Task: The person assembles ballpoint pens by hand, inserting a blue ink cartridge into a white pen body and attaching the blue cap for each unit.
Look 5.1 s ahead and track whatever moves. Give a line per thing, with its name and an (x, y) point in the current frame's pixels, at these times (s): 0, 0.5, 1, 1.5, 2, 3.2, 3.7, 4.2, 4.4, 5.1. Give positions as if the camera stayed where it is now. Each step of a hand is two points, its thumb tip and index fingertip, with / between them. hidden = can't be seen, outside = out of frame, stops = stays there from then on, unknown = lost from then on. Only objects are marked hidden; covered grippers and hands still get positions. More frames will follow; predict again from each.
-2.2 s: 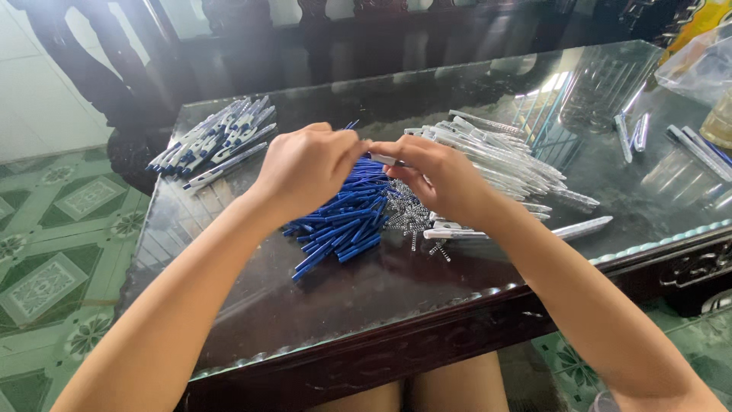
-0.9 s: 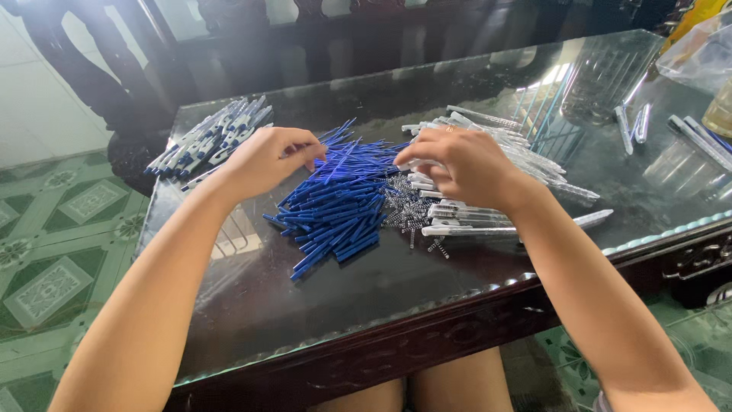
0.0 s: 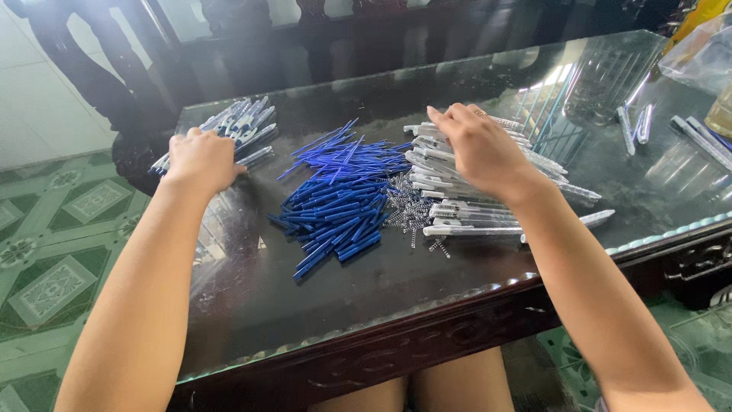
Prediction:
white pen barrel: (234, 164) (242, 149) (389, 156) (397, 157) (417, 151) (450, 153) (467, 136) (465, 131) hidden hidden
left hand: (243, 170)/(225, 156) (223, 156)/(222, 144) (369, 147)/(361, 163) (354, 143)/(336, 161) (326, 161)/(329, 182) (315, 146)/(317, 149) (301, 149)/(297, 141) (227, 145)/(217, 130) (232, 136)/(230, 123) (210, 155)/(215, 158)
right hand: (459, 135)/(430, 121) (437, 142)/(427, 116) (395, 161)/(391, 160) (404, 159)/(407, 156) (411, 163)/(404, 147) (439, 159)/(402, 160) (446, 166)/(412, 171) (434, 144)/(423, 111) (422, 148)/(424, 117) (422, 146)/(422, 122)

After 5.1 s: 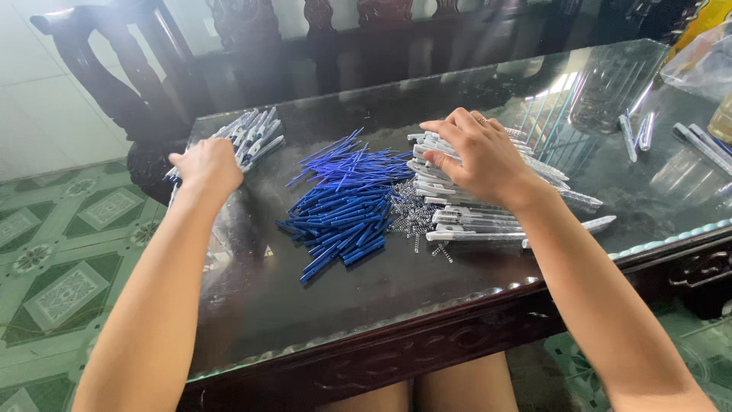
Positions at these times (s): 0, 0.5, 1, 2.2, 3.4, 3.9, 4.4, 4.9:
white pen barrel: hidden (347, 117) (395, 168) (441, 155) (456, 172) (467, 142) (474, 136) hidden
left hand: (221, 164)/(226, 167) (326, 115)/(335, 145) (371, 166)/(340, 175) (315, 179)/(315, 194) (318, 155)/(311, 156) (230, 167)/(216, 158) (237, 177)/(229, 171) (243, 132)/(231, 127)
right hand: (425, 154)/(425, 130) (405, 160)/(405, 103) (400, 171)/(399, 166) (416, 157)/(393, 145) (430, 186)/(413, 187) (468, 149)/(423, 130) (464, 143)/(434, 127) (447, 139)/(426, 123)

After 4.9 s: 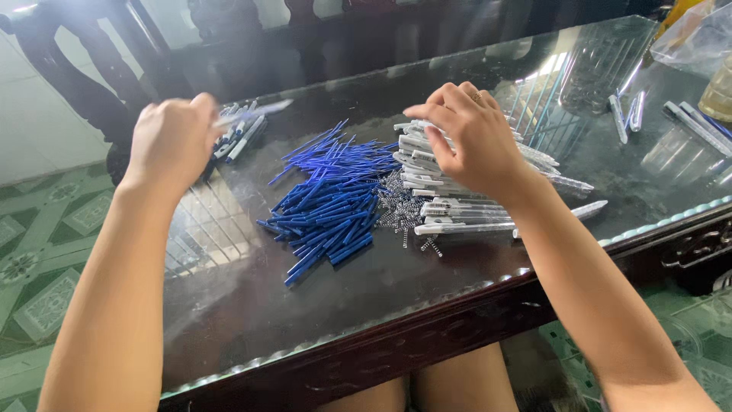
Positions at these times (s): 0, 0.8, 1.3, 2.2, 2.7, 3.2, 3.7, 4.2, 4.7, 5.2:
white pen barrel: (242, 114) (387, 162) (402, 164) (426, 156) (449, 136) (455, 125) hidden hidden hidden hidden
white pen barrel: hidden hidden hidden hidden hidden hidden (259, 137) (381, 145) (391, 151) (430, 134)
left hand: (220, 129)/(206, 125) (342, 147)/(328, 171) (335, 164)/(326, 184) (320, 148)/(314, 157) (290, 142)/(288, 141) (241, 162)/(228, 155) (238, 143)/(229, 144) (352, 151)/(353, 151) (351, 153)/(340, 173) (301, 188)/(295, 203)
right hand: (432, 128)/(410, 112) (391, 168)/(385, 159) (388, 166)/(353, 160) (404, 161)/(379, 153) (432, 155)/(404, 157) (438, 142)/(410, 122) (420, 141)/(411, 117) (399, 146)/(389, 136) (393, 156)/(386, 150) (410, 144)/(389, 126)

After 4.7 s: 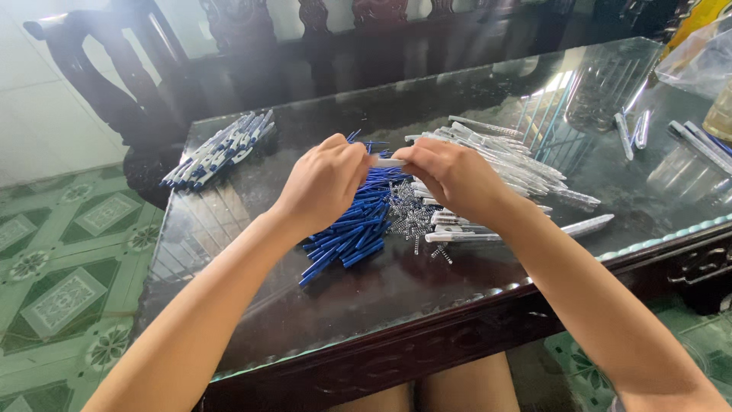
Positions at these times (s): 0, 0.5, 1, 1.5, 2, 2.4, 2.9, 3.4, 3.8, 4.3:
white pen barrel: (403, 162) (441, 147) (443, 154) (459, 156) (467, 140) (476, 135) hidden hidden hidden hidden
white pen barrel: hidden hidden hidden hidden hidden hidden hidden hidden (287, 139) (405, 166)
left hand: (364, 163)/(353, 182) (315, 195)/(308, 209) (390, 192)/(387, 197) (311, 163)/(313, 167) (238, 161)/(217, 140) (208, 166)/(182, 159) (186, 182)/(191, 165) (193, 166)/(182, 169) (272, 108)/(253, 107) (374, 157)/(359, 166)
right hand: (404, 167)/(398, 161) (422, 156)/(402, 139) (410, 169)/(401, 171) (436, 177)/(423, 174) (455, 153)/(440, 155) (468, 145)/(444, 121) (444, 147)/(437, 124) (444, 147)/(438, 128) (431, 145)/(427, 119) (410, 169)/(391, 170)

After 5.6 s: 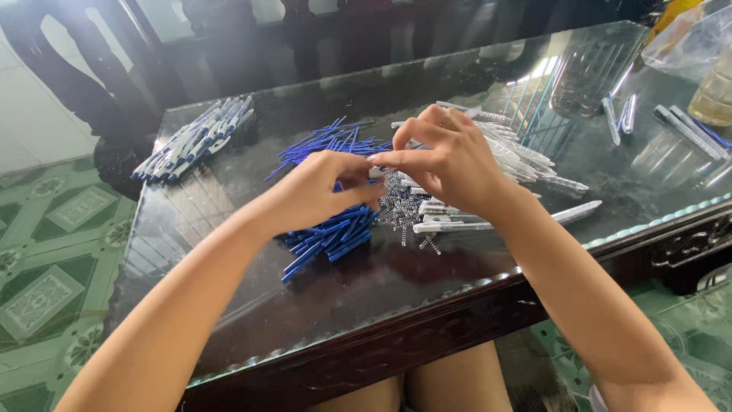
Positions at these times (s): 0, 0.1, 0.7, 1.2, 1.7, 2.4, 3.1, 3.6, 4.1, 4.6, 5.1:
bunch of white and blue pens: (194, 140) (194, 140) (194, 140) (194, 140) (202, 138) (222, 140) (243, 139) (229, 150) stops
white pen barrel: (426, 154) (427, 154) (450, 127) (461, 126) (495, 133) (514, 102) (488, 106) (479, 104) stops
white pen barrel: hidden hidden hidden hidden hidden hidden (288, 133) (290, 139) (336, 140) (381, 159) (377, 168)
left hand: (382, 194)/(388, 188) (374, 185)/(380, 197) (308, 149)/(308, 147) (156, 119)/(123, 107) (241, 131)/(203, 118) (266, 141)/(239, 121) (284, 151)/(263, 143) (254, 167)/(264, 158) (321, 144)/(323, 147) (330, 142)/(315, 158) (336, 177)/(322, 195)
right hand: (393, 161)/(381, 161) (395, 160)/(382, 159) (428, 165)/(411, 163) (427, 141)/(406, 126) (471, 142)/(460, 126) (494, 112)/(493, 100) (490, 113)/(495, 104) (489, 95)/(490, 86) (349, 157)/(333, 124) (368, 162)/(378, 171) (361, 172)/(365, 175)

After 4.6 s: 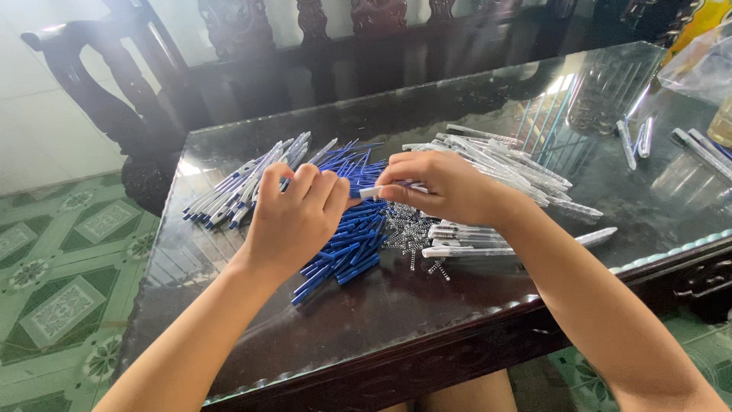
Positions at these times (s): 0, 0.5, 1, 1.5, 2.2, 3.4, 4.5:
white pen barrel: (391, 189) (387, 196) (433, 165) (443, 151) (445, 168) (481, 117) hidden
thin blue ink refill: hidden hidden hidden (369, 147) (336, 154) hidden hidden
left hand: (340, 173)/(325, 188) (346, 205)/(331, 223) (304, 193)/(296, 222) (308, 211)/(294, 229) (330, 156)/(332, 154) (298, 173)/(289, 162) (366, 142)/(362, 125)
right hand: (378, 193)/(388, 201) (371, 201)/(375, 203) (406, 164)/(381, 160) (424, 150)/(388, 145) (418, 173)/(400, 169) (479, 122)/(466, 97) (400, 153)/(394, 98)

